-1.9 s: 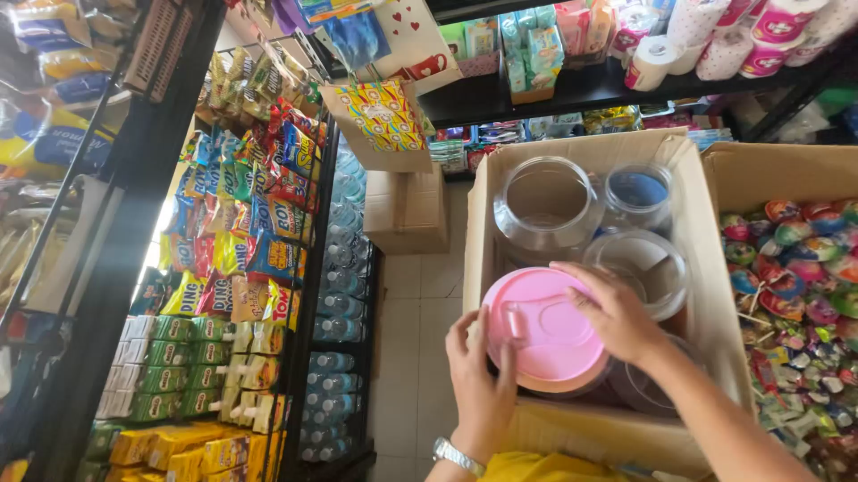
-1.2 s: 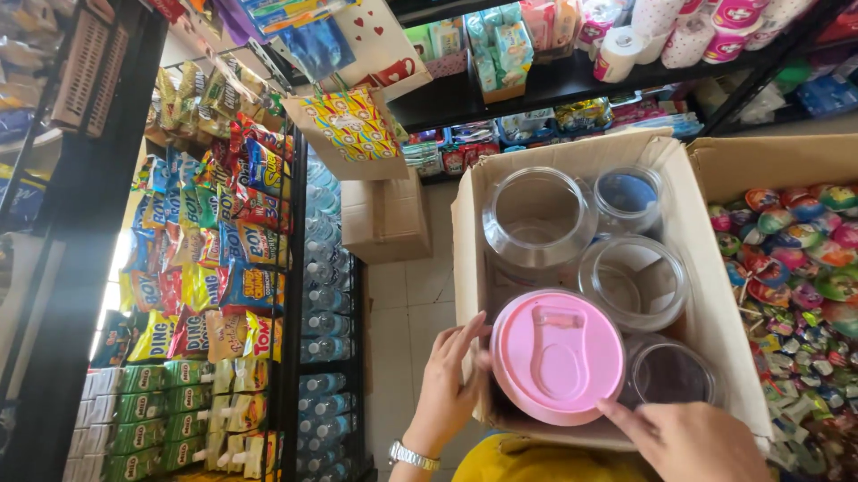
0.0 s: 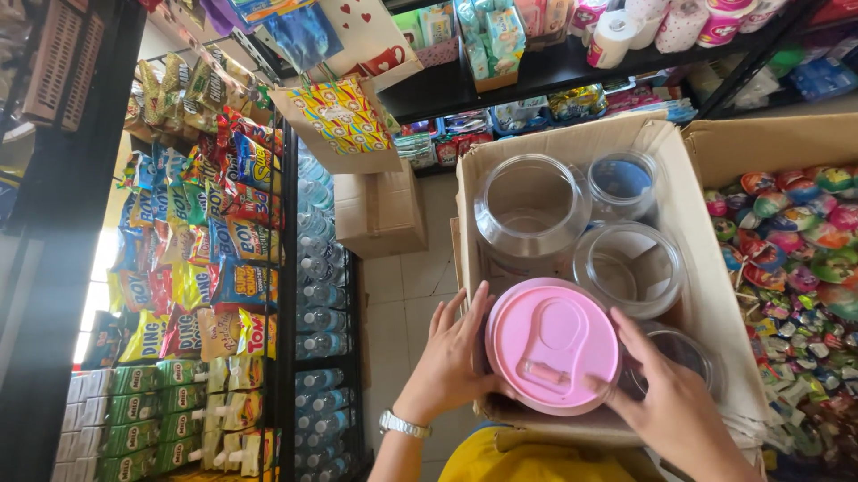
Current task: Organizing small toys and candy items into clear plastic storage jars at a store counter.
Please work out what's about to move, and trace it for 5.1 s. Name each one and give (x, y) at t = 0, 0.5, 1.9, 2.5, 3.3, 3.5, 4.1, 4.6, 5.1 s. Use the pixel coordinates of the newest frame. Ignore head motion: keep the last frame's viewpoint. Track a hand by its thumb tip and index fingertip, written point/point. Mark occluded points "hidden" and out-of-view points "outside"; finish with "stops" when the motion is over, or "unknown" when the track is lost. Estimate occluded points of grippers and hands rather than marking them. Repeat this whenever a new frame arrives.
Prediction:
pink jar lid: (552, 344) (554, 350) (542, 351) (543, 362) (544, 353) (546, 354) (548, 351) (543, 344) (549, 344)
large clear jar of packets: (547, 372) (545, 375) (530, 366) (534, 367) (533, 366) (534, 368) (540, 364) stops
left hand: (516, 392)/(484, 286) (516, 404)/(494, 293) (496, 395)/(482, 287) (500, 398)/(479, 287) (505, 402)/(479, 285) (504, 401)/(478, 283) (507, 400)/(476, 283) (500, 395)/(471, 281) (501, 405)/(459, 286)
right hand: (592, 380)/(619, 303) (587, 412)/(609, 305) (559, 429)/(499, 344) (529, 413)/(506, 349) (523, 402)/(496, 315) (516, 391)/(497, 310) (510, 351)/(557, 286) (509, 332)/(593, 300) (585, 334)/(597, 298)

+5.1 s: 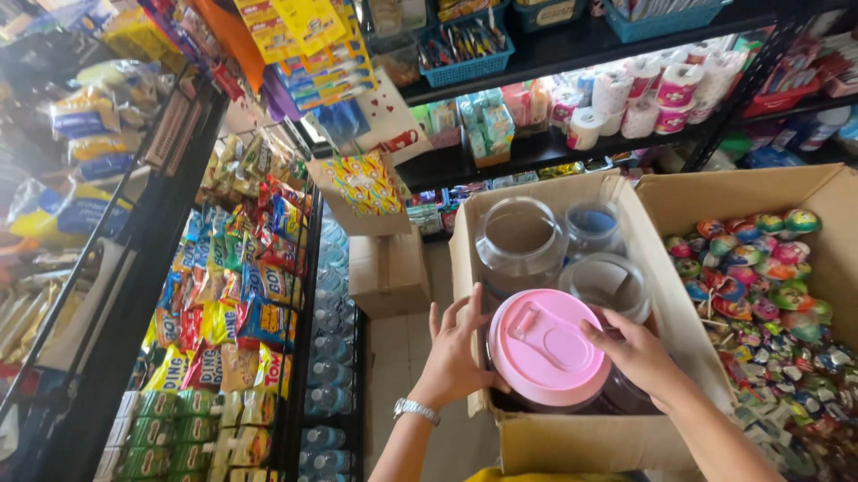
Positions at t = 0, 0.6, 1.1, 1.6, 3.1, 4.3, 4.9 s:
pink jar lid: (550, 343) (681, 129) outside outside outside outside outside
large clear jar of packets: (550, 382) (664, 304) outside outside outside outside outside
left hand: (509, 393)/(474, 286) (495, 234)/(511, 179) (752, 288)/(730, 250) outside outside outside outside
right hand: (580, 332)/(591, 310) (748, 321)/(778, 144) outside outside unknown

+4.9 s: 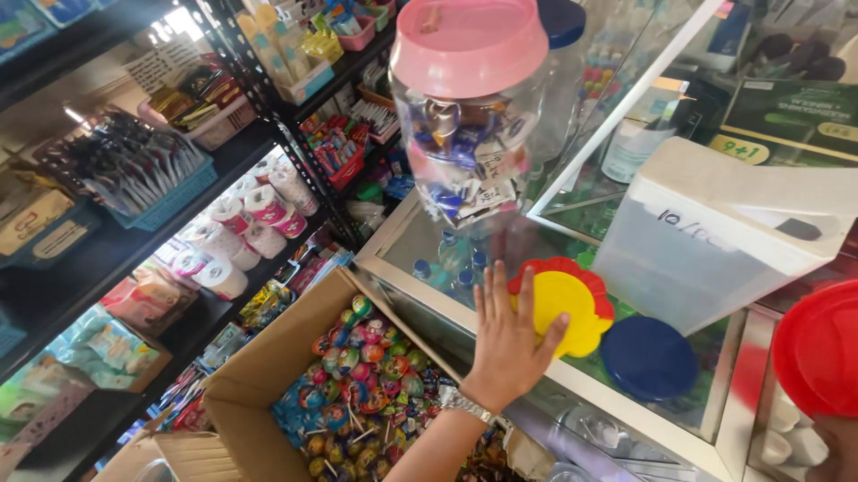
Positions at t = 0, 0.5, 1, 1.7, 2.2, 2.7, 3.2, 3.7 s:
large red lid: hidden (825, 359) (813, 471) stops
translucent white rectangular container: (711, 238) (711, 238) (711, 238) (688, 264) (680, 274) (745, 302) hidden hidden
clear jar with blue lid: (556, 74) (556, 74) (551, 83) (552, 84) outside outside (789, 225) (730, 296)
left hand: (565, 319)/(524, 266) (661, 419)/(644, 313) (595, 322)/(606, 295) (669, 280)/(566, 194) (654, 279)/(547, 190) (736, 309)/(704, 192) unknown

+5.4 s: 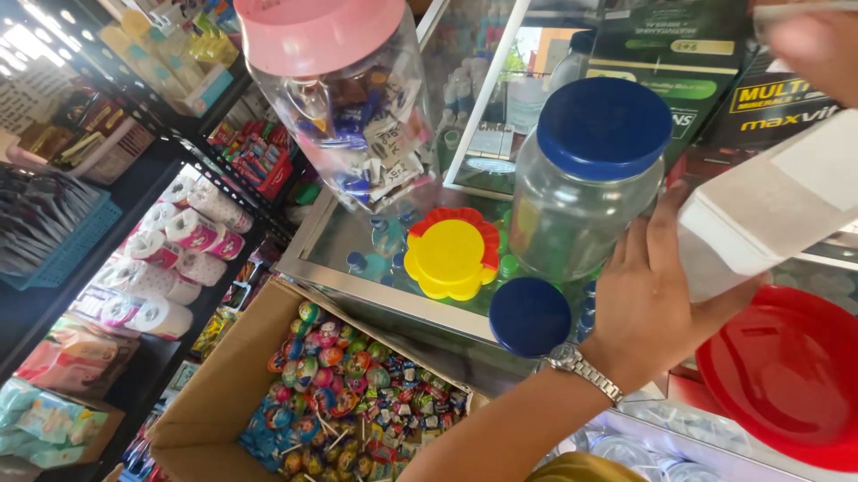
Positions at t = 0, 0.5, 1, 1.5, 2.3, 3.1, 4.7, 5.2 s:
translucent white rectangular container: (771, 208) (752, 281) (678, 300) (678, 300) (678, 300) (678, 300) hidden hidden
small red lid: hidden hidden hidden outside (436, 468) (618, 292) hidden (612, 309)
green lid: hidden hidden hidden hidden hidden hidden (385, 423) (473, 221)
small ribbed clear jar: hidden hidden hidden hidden hidden hidden (524, 363) (548, 390)
left hand: (756, 291)/(672, 202) (730, 375)/(653, 278) (506, 319)/(473, 284) (347, 434)/(320, 421) (423, 469)/(402, 451) (592, 281)/(577, 278) (481, 437)/(407, 356) (503, 226)/(469, 194)

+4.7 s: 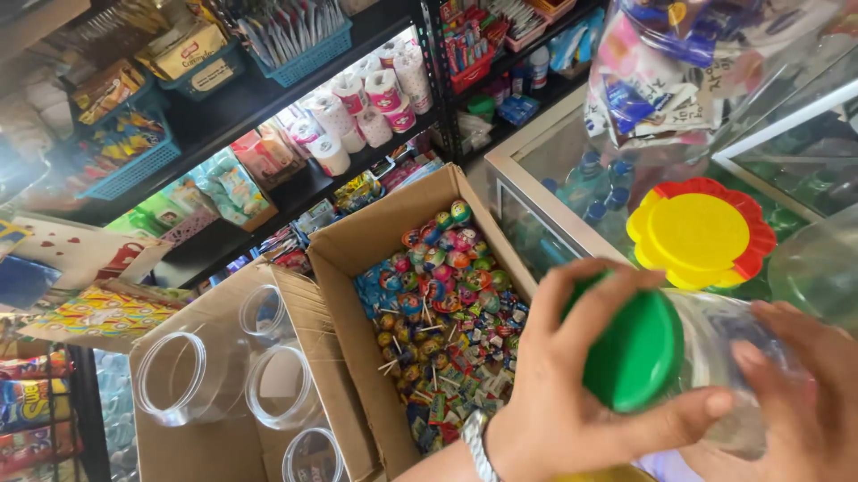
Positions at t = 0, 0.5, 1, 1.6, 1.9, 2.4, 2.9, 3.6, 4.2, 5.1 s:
green lid: (630, 344) (695, 195) (648, 211) hidden hidden hidden hidden hidden hidden hidden
small ribbed clear jar: (731, 368) (682, 405) (656, 424) outside outside outside outside outside stops
left hand: (726, 417)/(659, 291) (728, 218)/(702, 164) (543, 276)/(563, 255) outside outside outside outside (390, 372)/(374, 346) (466, 347)/(461, 338) (470, 391)/(468, 387)

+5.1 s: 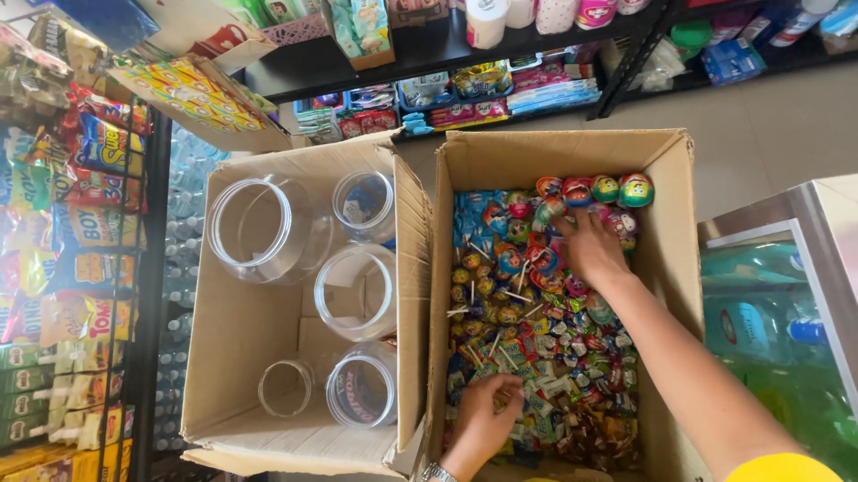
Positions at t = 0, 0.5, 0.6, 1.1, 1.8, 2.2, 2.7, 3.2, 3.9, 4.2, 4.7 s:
green and blue toy egg: (570, 225) (537, 307) (528, 338) (516, 370) (291, 280) hidden hidden hidden hidden hidden hidden
pair of white-backed toy eggs: hidden (613, 276) (613, 276) (614, 277) (579, 299) (347, 336) (298, 346) (237, 255) hidden hidden hidden
left hand: (521, 392)/(519, 383) (515, 325)/(518, 307) (513, 318)/(518, 302) (501, 342)/(514, 341) (317, 286)/(285, 255) (311, 249)/(312, 242) (328, 262)/(332, 255) (163, 227)/(193, 209) (173, 243)/(194, 216) (164, 243)/(194, 214) (206, 233)/(206, 217)
right hand: (560, 239)/(555, 218) (531, 320)/(549, 287) (529, 347)/(542, 307) (579, 302)/(600, 257) (578, 283)/(576, 275) (372, 306)/(354, 291) (323, 319)/(326, 319) (276, 259)/(282, 241) (311, 253)/(317, 249) (317, 263)/(320, 257) (476, 206)/(457, 195)

